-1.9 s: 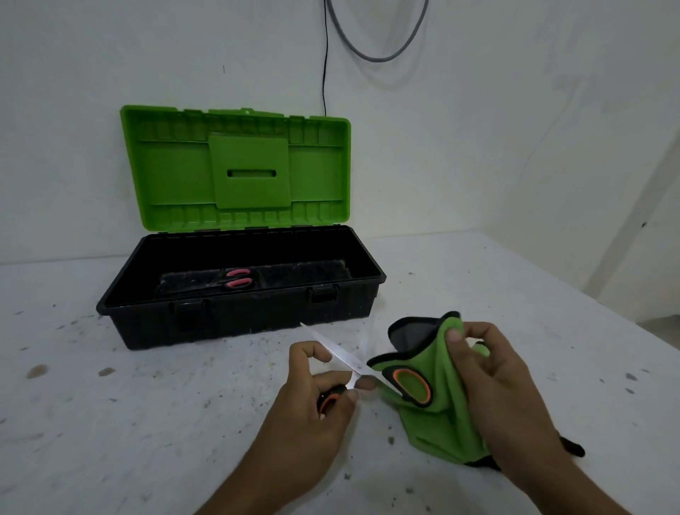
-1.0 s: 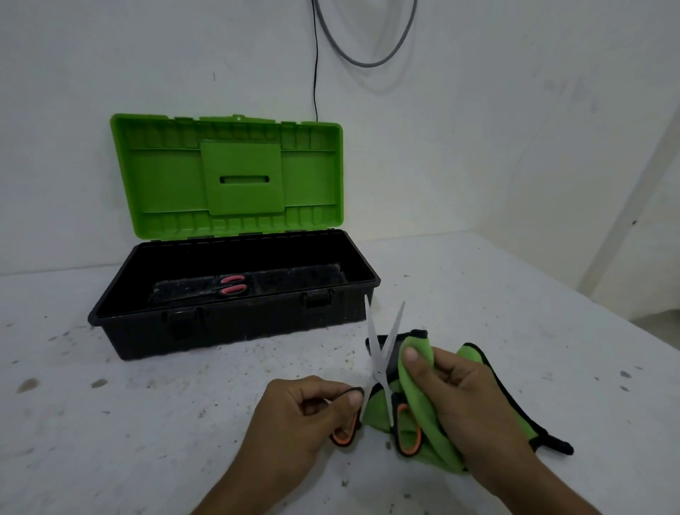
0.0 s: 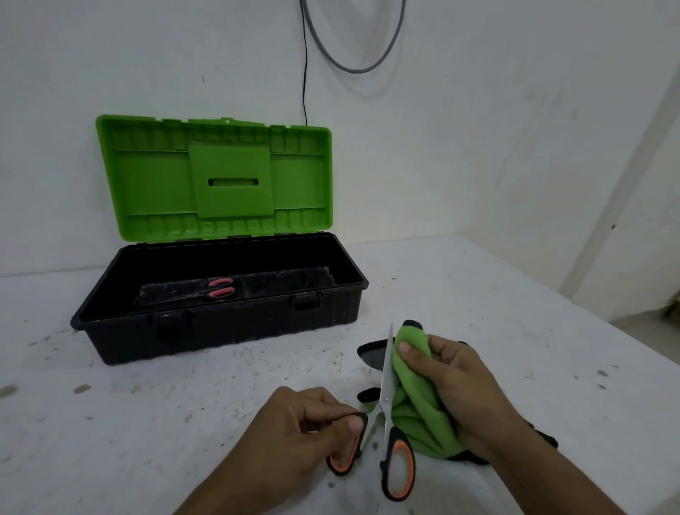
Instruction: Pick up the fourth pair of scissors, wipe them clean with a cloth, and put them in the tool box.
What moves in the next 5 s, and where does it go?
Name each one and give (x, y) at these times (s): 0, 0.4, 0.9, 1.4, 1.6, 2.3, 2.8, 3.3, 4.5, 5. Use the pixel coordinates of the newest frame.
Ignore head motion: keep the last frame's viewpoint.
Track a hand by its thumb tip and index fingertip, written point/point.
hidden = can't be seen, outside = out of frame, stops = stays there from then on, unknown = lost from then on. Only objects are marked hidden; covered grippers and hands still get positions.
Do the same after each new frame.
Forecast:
orange and black handled scissors: (384, 408) (380, 416) (386, 425) (379, 415) (375, 411) (345, 356) (321, 326) (272, 307) (269, 288) (268, 286)
green cloth with black trim: (423, 398) (420, 409) (417, 396) (428, 399) (439, 381) (511, 375) (449, 349) stops
left hand: (360, 421)/(371, 424) (356, 422)/(364, 431) (360, 438)/(367, 452) (351, 421)/(360, 434) (345, 418)/(353, 433) (322, 378)/(338, 377) (312, 345)/(329, 344) (279, 330)/(288, 332) (194, 325)/(197, 311) (197, 327)/(201, 313)
right hand: (400, 343)/(387, 352) (379, 377)/(387, 385) (389, 353)/(384, 355) (411, 363)/(400, 365) (434, 330)/(421, 333) (427, 354)/(435, 331) (345, 347)/(320, 353) (276, 362)/(292, 289) (264, 302)/(289, 290) (268, 286)/(297, 288)

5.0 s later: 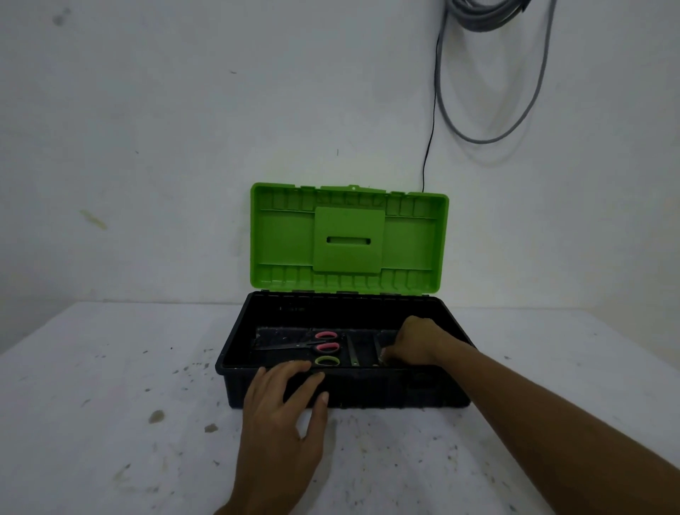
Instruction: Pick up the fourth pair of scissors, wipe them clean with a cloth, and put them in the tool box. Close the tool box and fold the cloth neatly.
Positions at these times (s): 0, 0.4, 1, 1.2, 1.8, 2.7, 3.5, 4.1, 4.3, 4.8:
green cloth with black trim: (612, 483) (612, 483) (612, 483) (612, 483) (612, 483) (612, 483) outside outside outside (660, 460)
green toolbox lid: (347, 240) (347, 240) (348, 240) (349, 238) (355, 262) (351, 318) (335, 326) stops
left hand: (323, 396)/(322, 377) (304, 316)/(301, 299) (266, 204)/(236, 211) (268, 190)/(255, 209) (252, 226)/(243, 263) (247, 343)/(228, 322) outside (653, 463)/(641, 460) (652, 473)/(542, 378) (617, 418)/(607, 387)
right hand: (377, 351)/(405, 357) (409, 301)/(415, 315) (428, 201)/(440, 221) (430, 194)/(428, 218) (475, 244)/(469, 275) (469, 360)/(465, 338) outside outside outside outside

